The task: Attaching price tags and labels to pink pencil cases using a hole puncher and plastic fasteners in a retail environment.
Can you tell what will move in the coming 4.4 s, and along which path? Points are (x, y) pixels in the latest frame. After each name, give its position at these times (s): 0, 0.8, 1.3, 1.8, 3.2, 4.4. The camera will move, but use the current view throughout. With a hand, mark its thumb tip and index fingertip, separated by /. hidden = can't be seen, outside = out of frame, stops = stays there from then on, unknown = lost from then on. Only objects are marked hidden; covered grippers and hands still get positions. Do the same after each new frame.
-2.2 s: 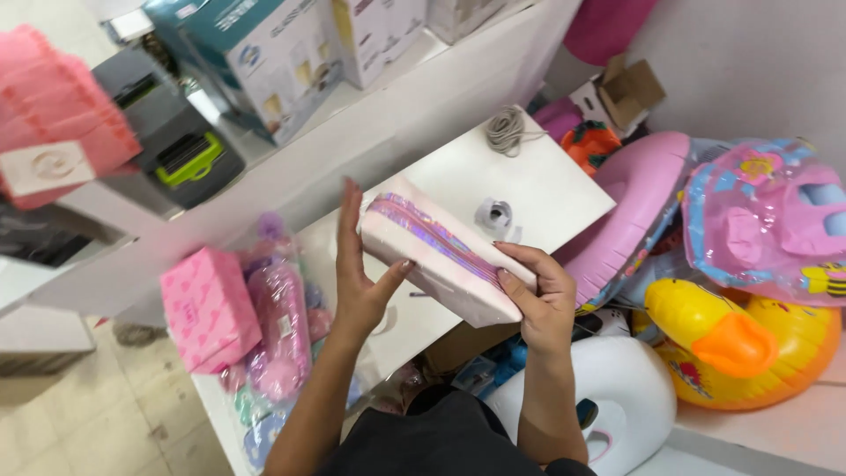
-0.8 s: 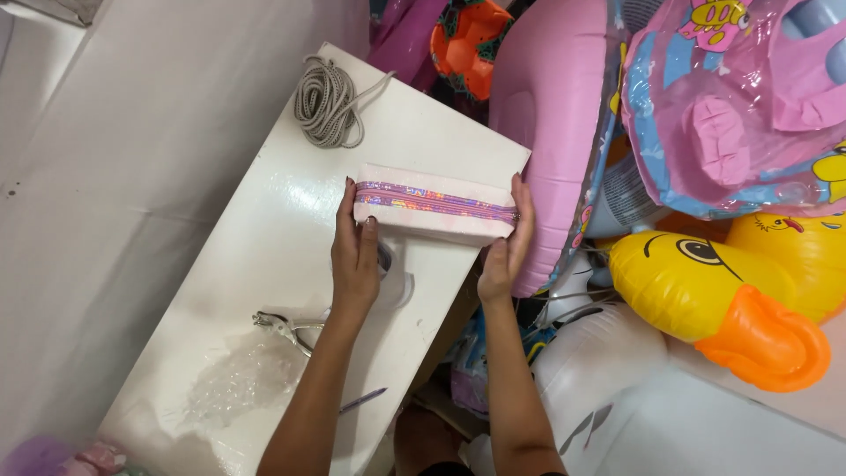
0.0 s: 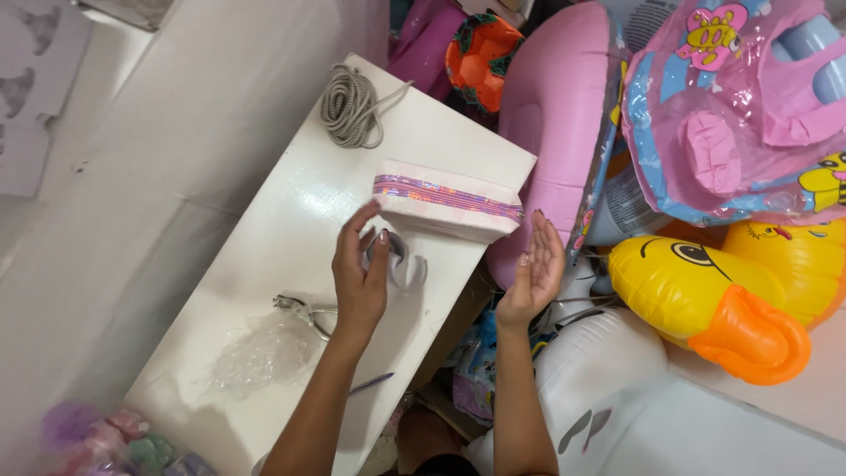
left hand: (381, 234)/(377, 207) (172, 465)/(197, 433) outside outside outside outside
right hand: (526, 255)/(551, 225) (231, 441)/(219, 419) outside outside outside outside

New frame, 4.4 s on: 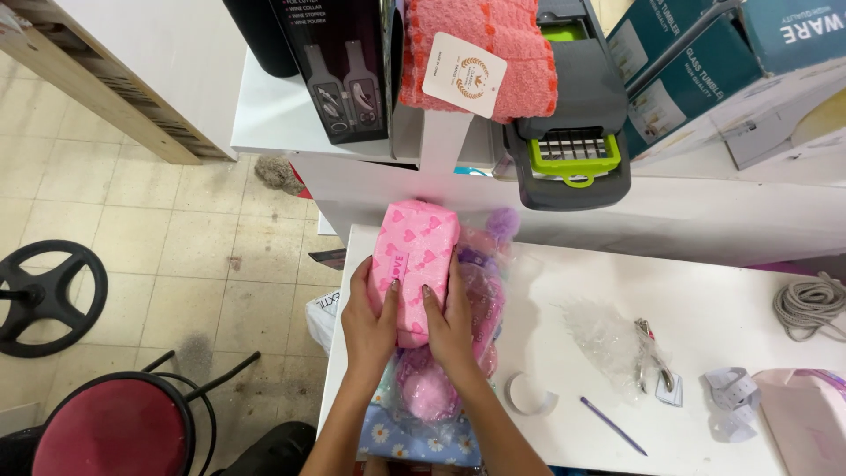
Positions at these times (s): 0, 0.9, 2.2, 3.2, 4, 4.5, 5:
bright pink heart-print pencil case: (414, 268) (540, 360) outside (594, 329) (555, 299) stops
left hand: (394, 283)/(370, 259) (469, 380)/(467, 332) outside (630, 429)/(628, 430) (552, 379)/(557, 387) (587, 406)/(597, 401) (633, 416)/(642, 413)
right hand: (426, 288)/(454, 249) (588, 431)/(696, 363) outside (555, 389)/(622, 375) (541, 375)/(591, 343) (587, 405)/(638, 389) (656, 399)/(688, 396)

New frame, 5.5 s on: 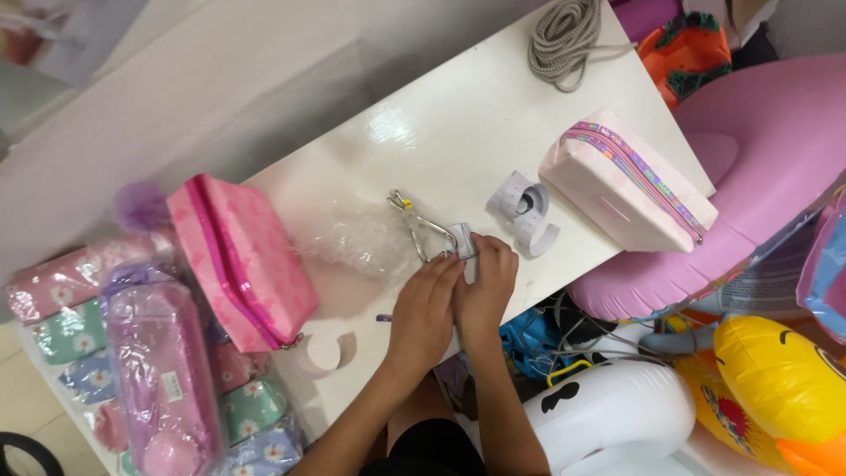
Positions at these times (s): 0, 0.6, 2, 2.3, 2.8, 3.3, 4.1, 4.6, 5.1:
purple pen: (386, 317) (386, 317) hidden (424, 324) (422, 316) (404, 337) (405, 335) (422, 324) (418, 304)
small white paper tag: (461, 241) (461, 240) (422, 288) (388, 310) (375, 327) (378, 333) (381, 336) (378, 335) (368, 329)
left hand: (451, 284)/(464, 260) (433, 278)/(441, 259) (403, 303)/(406, 281) (367, 319)/(373, 306) (362, 342)/(364, 332) (369, 335)/(368, 324) (384, 370)/(380, 350) (385, 368)/(382, 346) (381, 368)/(368, 341)
right hand: (458, 258)/(470, 238) (464, 251)/(470, 245) (420, 300)/(421, 297) (403, 323)/(407, 303) (436, 330)/(434, 328) (399, 344)/(389, 340) (399, 339)/(388, 338) (408, 322)/(388, 315) (384, 323)/(386, 320)

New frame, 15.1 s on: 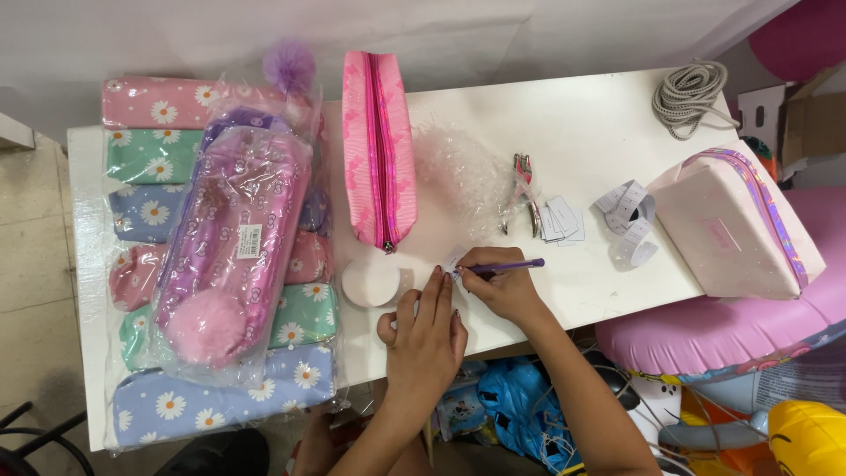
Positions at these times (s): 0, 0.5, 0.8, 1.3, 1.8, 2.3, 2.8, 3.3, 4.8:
purple pen: (500, 266) (501, 267) (499, 267) (502, 264) (504, 263) (506, 261) (502, 262) (519, 256) (528, 267)
small white paper tag: (453, 263) (453, 263) (453, 264) (453, 263) (453, 265) (453, 263) (454, 264) (457, 265) (460, 281)
right hand: (459, 269)/(458, 277) (462, 270)/(459, 276) (462, 269)/(459, 277) (464, 266)/(461, 273) (467, 265)/(463, 273) (468, 262)/(465, 270) (465, 260)/(463, 270) (476, 259)/(474, 266) (482, 258)/(479, 258)

